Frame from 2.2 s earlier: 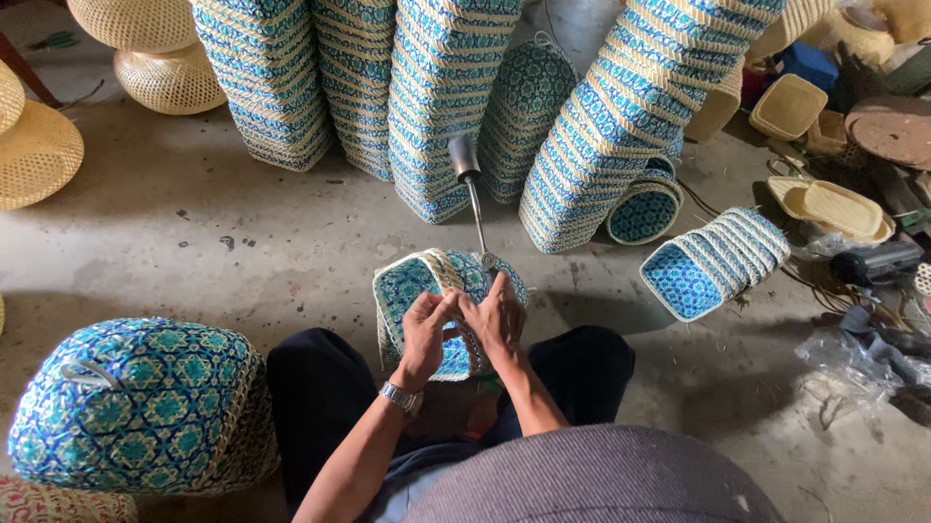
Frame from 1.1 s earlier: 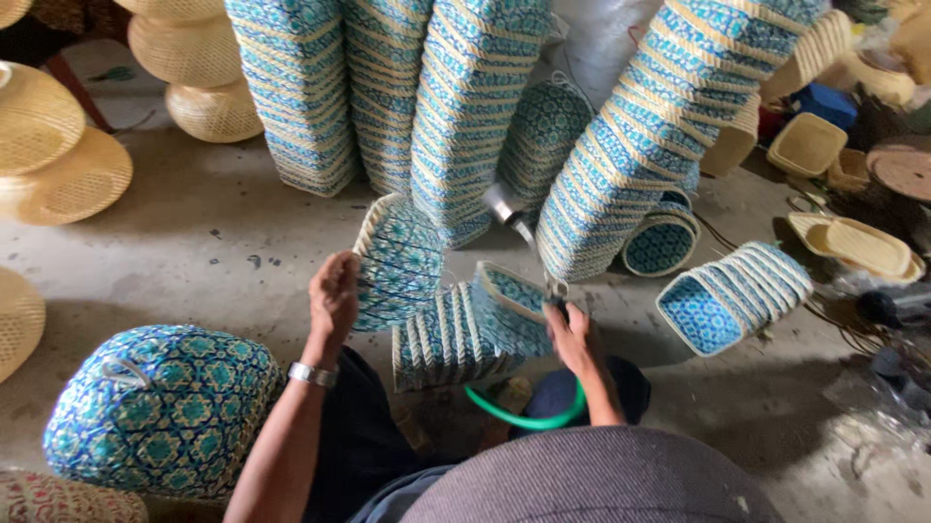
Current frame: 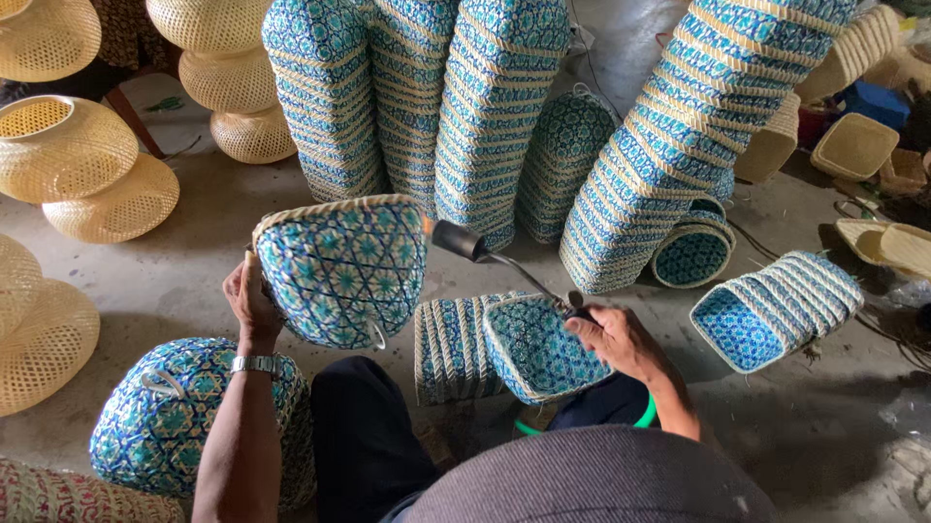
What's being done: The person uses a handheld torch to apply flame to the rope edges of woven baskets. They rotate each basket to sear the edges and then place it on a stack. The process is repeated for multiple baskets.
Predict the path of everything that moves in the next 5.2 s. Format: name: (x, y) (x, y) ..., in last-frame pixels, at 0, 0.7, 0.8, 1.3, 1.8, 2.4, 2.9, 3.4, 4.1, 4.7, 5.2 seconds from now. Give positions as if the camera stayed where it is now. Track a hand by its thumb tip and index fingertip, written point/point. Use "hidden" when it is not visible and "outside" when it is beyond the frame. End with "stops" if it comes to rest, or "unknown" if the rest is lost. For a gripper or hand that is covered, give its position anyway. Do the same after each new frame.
handheld gas torch with green hose: (527, 276) (521, 286) (519, 289) (502, 289) (482, 306) (501, 293) (516, 280) (497, 282) (502, 262) (499, 294) (482, 308)
blue patterned woven basket with loop handle: (345, 270) (327, 248) (326, 244) (334, 251) (329, 267) (336, 262) (348, 264) (371, 270) (392, 275) (373, 265) (349, 266)
left hand: (250, 252)/(268, 280) (243, 273)/(271, 247) (249, 277)/(277, 250) (280, 288)/(304, 263) (295, 309)/(318, 284) (276, 299)/(304, 278) (266, 278)/(293, 285) (317, 261)/(321, 279) (351, 272)/(352, 276) (332, 274)/(343, 270) (311, 293)/(323, 276)
right hand: (572, 326)/(586, 344) (567, 334)/(577, 349) (567, 335)/(577, 352) (541, 332)/(553, 346) (523, 350)/(537, 362) (535, 333)/(551, 351) (555, 320)/(570, 341) (546, 312)/(561, 330) (535, 301)/(556, 318) (538, 325)/(560, 338) (523, 346)/(540, 357)

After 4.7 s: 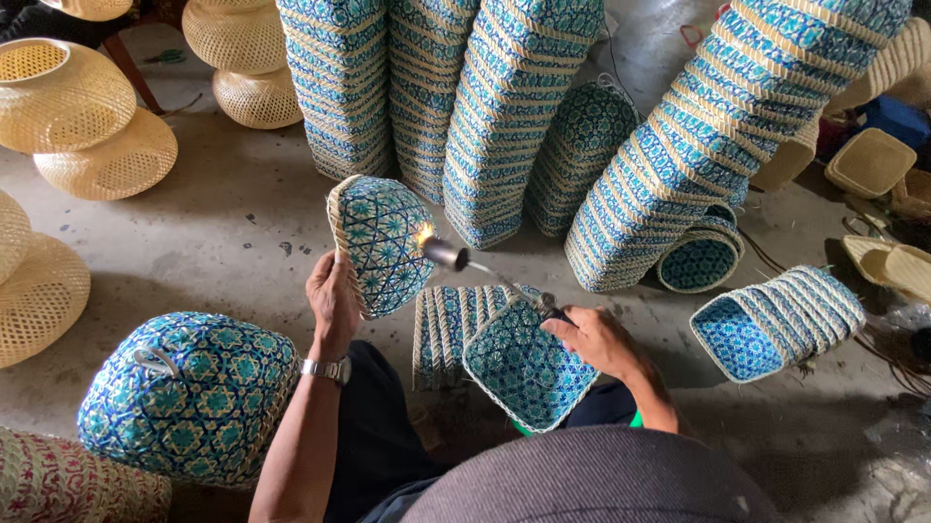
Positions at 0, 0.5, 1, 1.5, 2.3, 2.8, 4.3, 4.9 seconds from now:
handheld gas torch with green hose: (509, 286) (491, 300) (526, 279) (535, 244) (516, 254) (519, 236) (517, 212) (527, 207)
blue patterned woven basket with loop handle: (381, 245) (356, 244) (354, 232) (390, 249) (339, 198) (359, 216) (401, 237) (441, 287)
left hand: (338, 252)/(350, 248) (315, 269)/(328, 252) (290, 261)/(304, 241) (342, 248)/(352, 241) (376, 278)/(378, 264) (380, 304)/(387, 286) (428, 312)/(433, 298) (453, 306)/(436, 265)
right hand: (547, 322)/(568, 337) (530, 342)/(546, 354) (567, 325)/(574, 344) (572, 290)/(585, 312) (552, 298)/(581, 307) (548, 276)/(575, 282) (526, 276)/(540, 289) (514, 270)/(536, 277)

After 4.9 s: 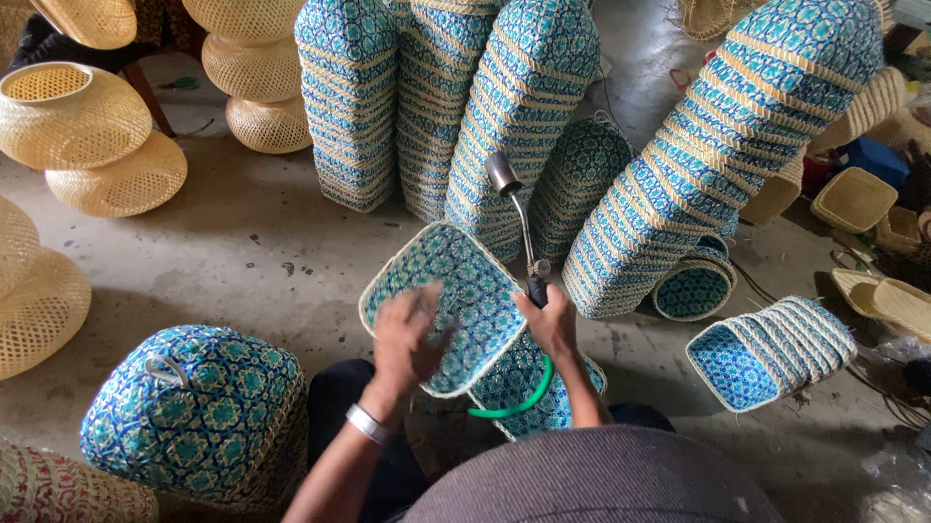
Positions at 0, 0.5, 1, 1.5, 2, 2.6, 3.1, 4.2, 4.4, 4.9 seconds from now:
handheld gas torch with green hose: (527, 232) (510, 253) (447, 315) (464, 289) (440, 312) (448, 320) (472, 315) (481, 286) (473, 281) (490, 278)
blue patterned woven basket with loop handle: (444, 307) (438, 341) (427, 281) (400, 261) (392, 260) (368, 258) (330, 252) (382, 265) (405, 266) (410, 263)
left hand: (454, 326)/(439, 285) (381, 313)/(379, 324) (377, 315)/(381, 304) (365, 313)/(368, 303) (374, 320)/(364, 312) (363, 317)/(349, 313) (349, 315)/(337, 308) (379, 327)/(383, 324) (394, 326)/(395, 321) (385, 317)/(386, 312)
right hand: (513, 293)/(534, 300) (516, 300)/(528, 313) (484, 350)/(500, 357) (489, 336)/(510, 343) (472, 343)/(492, 348) (481, 350)/(502, 354) (501, 353)/(524, 360) (507, 332)/(526, 334) (501, 327)/(514, 326) (506, 324)/(518, 327)

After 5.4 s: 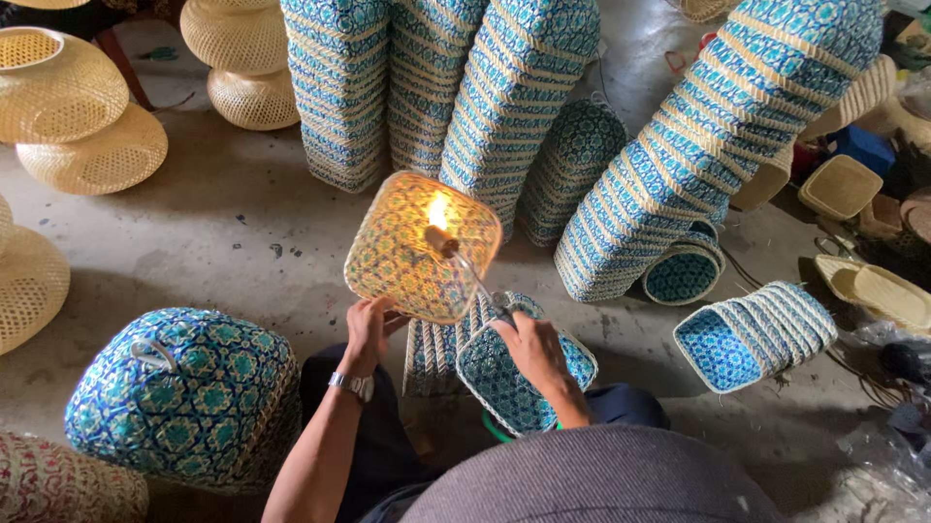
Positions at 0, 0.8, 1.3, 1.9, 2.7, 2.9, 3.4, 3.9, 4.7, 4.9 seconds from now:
handheld gas torch with green hose: (479, 283) (497, 262) (532, 295) (525, 286) (508, 319) (519, 302) (525, 301) (522, 291) (500, 293) (488, 286)
blue patterned woven basket with loop handle: (422, 247) (420, 263) (382, 244) (363, 255) (381, 227) (380, 221) (378, 246) (384, 255) (371, 248) (390, 240)
left hand: (387, 300)/(392, 298) (374, 288)/(381, 289) (329, 263)/(331, 264) (304, 258)/(307, 259) (361, 285)/(362, 278) (355, 278)/(357, 272) (319, 249)/(313, 250) (329, 221)/(323, 216) (378, 240)/(358, 216) (362, 252)/(358, 233)
right hand: (495, 325)/(507, 328) (515, 310)/(525, 321) (566, 344)/(573, 366) (566, 334)/(567, 355) (538, 361)/(549, 386) (547, 354)/(553, 378) (558, 343)/(564, 366) (563, 338)/(570, 363) (538, 336)/(547, 357) (530, 330)/(539, 351)

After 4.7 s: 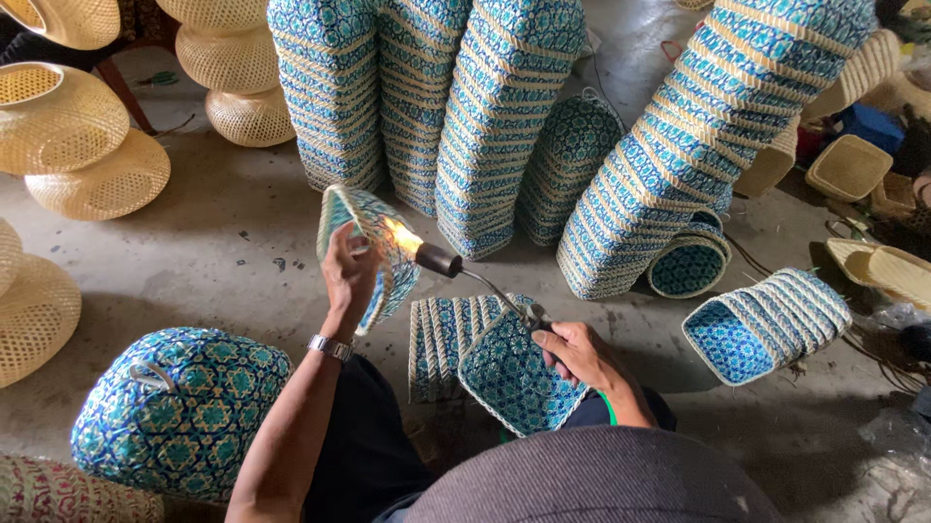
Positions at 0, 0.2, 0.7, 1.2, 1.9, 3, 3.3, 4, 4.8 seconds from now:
handheld gas torch with green hose: (499, 293) (486, 287) (504, 253) (516, 264) (526, 270) (526, 279) (491, 273) (524, 294) (510, 247)
blue patterned woven basket with loop handle: (368, 256) (386, 247) (366, 266) (342, 263) (348, 229) (362, 243) (384, 254) (360, 246) (104, 268)
left hand: (374, 247)/(353, 225) (360, 261)/(354, 241) (313, 270)/(314, 264) (258, 273)/(265, 267) (282, 268)/(291, 255) (292, 248)/(294, 243) (332, 256)/(334, 252) (290, 270)/(296, 257) (24, 374)/(29, 344)
right hand: (539, 335)/(549, 356) (530, 330)/(540, 350) (542, 287)/(557, 313) (556, 295)/(568, 322) (563, 312)/(571, 338) (569, 315)/(579, 343) (535, 310)/(543, 329) (562, 325)/(574, 346) (550, 293)/(555, 318)

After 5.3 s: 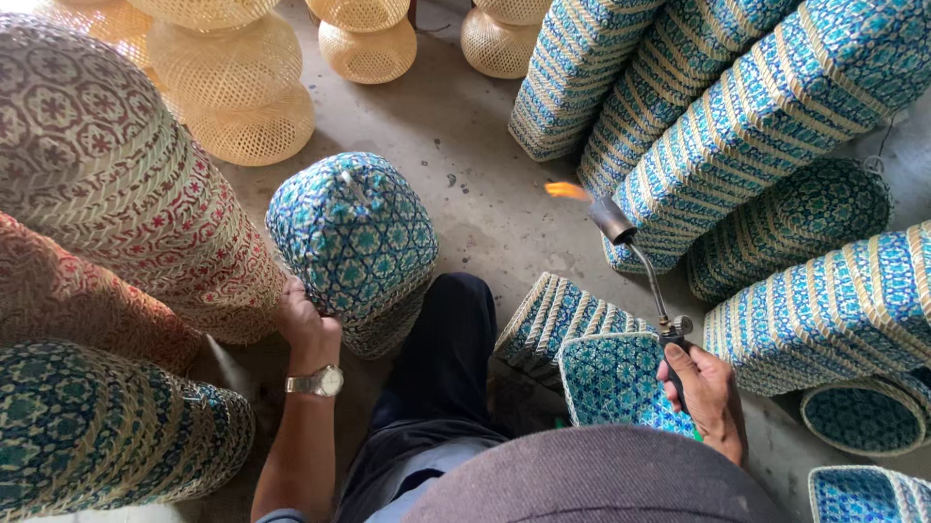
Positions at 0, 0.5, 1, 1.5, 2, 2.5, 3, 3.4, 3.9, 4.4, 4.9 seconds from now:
handheld gas torch with green hose: (655, 288) (654, 292) (660, 307) (650, 306) (654, 312) (714, 345) (721, 383) (685, 373) (645, 353) (662, 339) (688, 326)
blue patterned woven basket with loop handle: (352, 232) (367, 237) (368, 232) (364, 237) (365, 248) (349, 253) stops
blue patterned woven basket: (623, 386) (623, 386) (623, 386) (623, 386) (623, 386) (623, 386) (612, 400) (566, 229) (545, 206) (546, 218) (551, 234)
left hand: (293, 276)/(302, 264) (376, 231)/(326, 181) (390, 213)/(365, 171) (377, 208)/(352, 172) (379, 223)/(353, 189) (550, 394)/(556, 383) (571, 401)/(566, 409) (542, 276)/(547, 275) (524, 257)/(519, 249) (520, 267)/(517, 259) (519, 278)/(516, 271)
right hand: (671, 347)/(663, 370) (673, 356)/(665, 379) (677, 371)/(669, 391) (668, 371)/(659, 390) (668, 378)/(660, 397) (703, 413)/(691, 428) (708, 453)/(694, 467) (677, 445)/(680, 471) (645, 423)/(662, 439) (660, 405)/(675, 420) (687, 392)/(696, 412)

